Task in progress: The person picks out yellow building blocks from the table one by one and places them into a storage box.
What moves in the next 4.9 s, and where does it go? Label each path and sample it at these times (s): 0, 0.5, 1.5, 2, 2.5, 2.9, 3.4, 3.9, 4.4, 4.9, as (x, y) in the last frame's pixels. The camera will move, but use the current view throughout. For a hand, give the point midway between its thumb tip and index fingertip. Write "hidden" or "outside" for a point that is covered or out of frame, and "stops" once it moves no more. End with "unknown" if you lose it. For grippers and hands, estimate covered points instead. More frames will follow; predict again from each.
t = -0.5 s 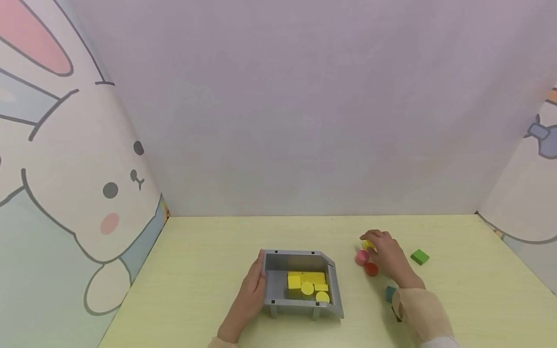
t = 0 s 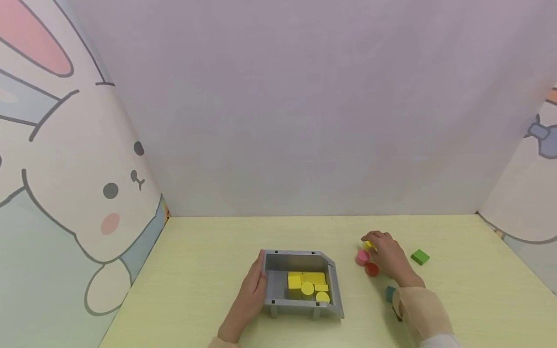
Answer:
yellow cylinder block: (368, 246) (369, 246) (370, 246) (368, 245) (364, 247) (356, 250) (344, 258) (328, 272) (316, 276) (311, 277)
right hand: (369, 244) (370, 246) (373, 245) (373, 244) (369, 245) (361, 248) (349, 257) (333, 269) (324, 273) (319, 274)

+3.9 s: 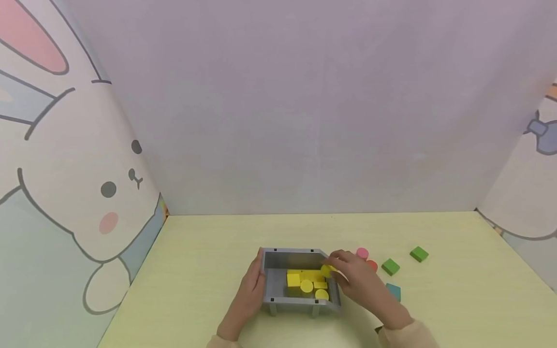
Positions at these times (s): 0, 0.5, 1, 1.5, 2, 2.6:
yellow cylinder block: (327, 270) (315, 274) (311, 275) (309, 274) (310, 273) (313, 271)
right hand: (333, 267) (323, 271) stops

